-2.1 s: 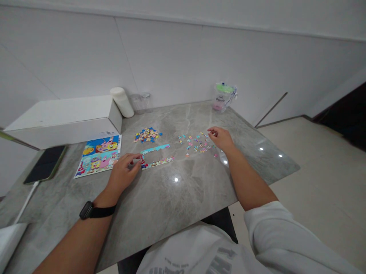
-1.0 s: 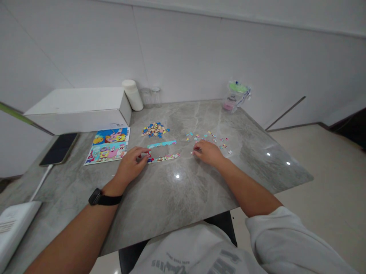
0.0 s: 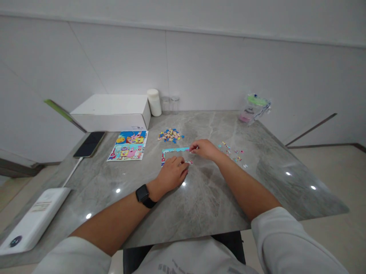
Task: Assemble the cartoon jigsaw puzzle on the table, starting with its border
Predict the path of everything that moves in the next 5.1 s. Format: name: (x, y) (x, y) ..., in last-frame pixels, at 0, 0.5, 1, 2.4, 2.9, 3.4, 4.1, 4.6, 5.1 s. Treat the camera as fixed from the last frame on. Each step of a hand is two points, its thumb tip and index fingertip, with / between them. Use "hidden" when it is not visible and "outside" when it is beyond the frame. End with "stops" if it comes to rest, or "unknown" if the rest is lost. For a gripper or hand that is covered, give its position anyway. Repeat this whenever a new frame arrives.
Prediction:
small pink jigsaw edge piece: (190, 151) (190, 159) stops
left hand: (187, 172)/(189, 167) (191, 176)/(191, 167) (191, 176)/(191, 167) (193, 181)/(195, 176) (194, 183)/(195, 183) stops
right hand: (192, 151)/(190, 152) (192, 158)/(189, 158) (191, 158)/(189, 159) (233, 145)/(231, 146) (240, 150)/(238, 150) (231, 153)/(227, 153) (220, 165)/(217, 164) (221, 158)/(215, 157) (222, 159)/(217, 159)

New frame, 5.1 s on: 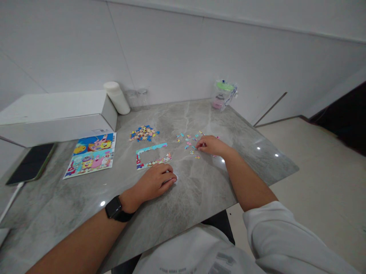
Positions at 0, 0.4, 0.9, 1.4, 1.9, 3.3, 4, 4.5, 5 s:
right hand: (200, 148)/(196, 149) (211, 146)/(207, 146) (209, 149)/(204, 150) (213, 141)/(208, 140) (216, 146)/(211, 145) (221, 141)/(220, 141) (225, 140)/(221, 137) (209, 137)/(207, 136) (205, 140)/(203, 140)

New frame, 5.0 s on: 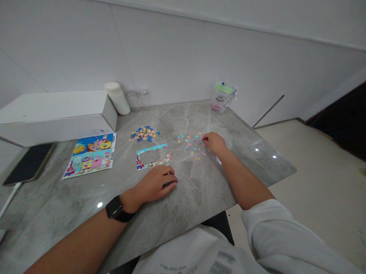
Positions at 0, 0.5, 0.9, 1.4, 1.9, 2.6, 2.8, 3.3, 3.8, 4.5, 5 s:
right hand: (205, 141)/(203, 141) (208, 140)/(205, 140) (195, 145)/(192, 145) (189, 150)/(185, 150) (202, 138)/(199, 137) (206, 140)/(204, 140) (208, 140)/(207, 140) (210, 141)/(209, 142) (213, 138)/(211, 139) (218, 131)/(215, 130) (209, 136)/(204, 133)

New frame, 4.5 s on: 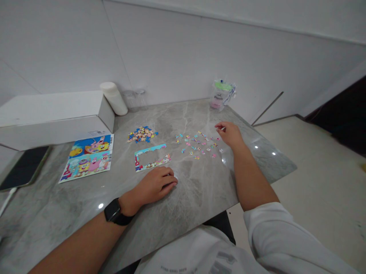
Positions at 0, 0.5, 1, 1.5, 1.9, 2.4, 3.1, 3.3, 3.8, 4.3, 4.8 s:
left hand: (175, 184)/(177, 184) (175, 184)/(178, 184) (175, 182)/(178, 180) (165, 150)/(166, 145) (176, 134)/(178, 131) (179, 136)/(180, 135) (183, 142)/(187, 141) (186, 144)/(188, 146) (195, 143)/(199, 143) (194, 147)/(199, 147) (200, 146)/(204, 145)
right hand: (217, 130)/(214, 128) (208, 135)/(203, 132) (199, 141)/(194, 138) (203, 138)/(200, 134) (204, 138)/(201, 134) (204, 137)/(200, 134) (204, 137)/(201, 134) (206, 136)/(203, 134) (215, 132)/(210, 130) (226, 131)/(219, 127) (220, 140)/(216, 138)

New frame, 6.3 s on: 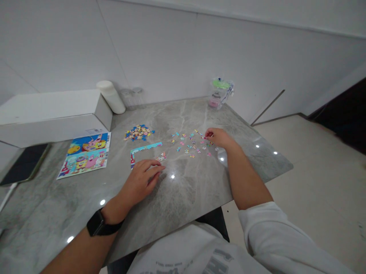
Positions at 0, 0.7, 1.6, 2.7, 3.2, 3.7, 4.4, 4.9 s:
left hand: (158, 173)/(165, 169) (161, 180)/(169, 177) stops
right hand: (207, 138)/(206, 138) (203, 138)/(200, 137) (196, 142)/(195, 141) (199, 138)/(196, 136) (208, 134)/(204, 132) (210, 135)/(205, 134) (212, 139)/(209, 138) (214, 138)/(210, 137)

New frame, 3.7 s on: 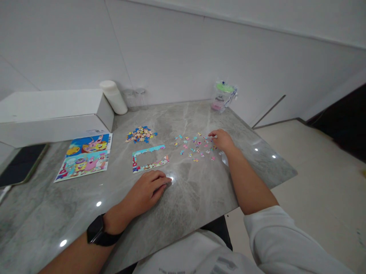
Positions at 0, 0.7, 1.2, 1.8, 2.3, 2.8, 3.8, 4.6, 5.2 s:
small multicolored jigsaw edge piece: hidden (213, 143) (214, 142) (206, 143) (185, 134) (166, 135) (167, 151) stops
left hand: (165, 185)/(173, 182) (165, 185)/(172, 182) (165, 185)/(173, 182) (165, 185)/(172, 182) (165, 177)/(173, 173) (167, 175)/(174, 169) (166, 171)/(168, 164) stops
right hand: (214, 139)/(208, 137) (215, 142)/(212, 141) (217, 142)/(213, 141) (209, 144)/(206, 143) (185, 138)/(185, 134) (166, 135)/(168, 133) (168, 151)/(167, 152) (168, 154)/(167, 154) (178, 129)/(177, 130)

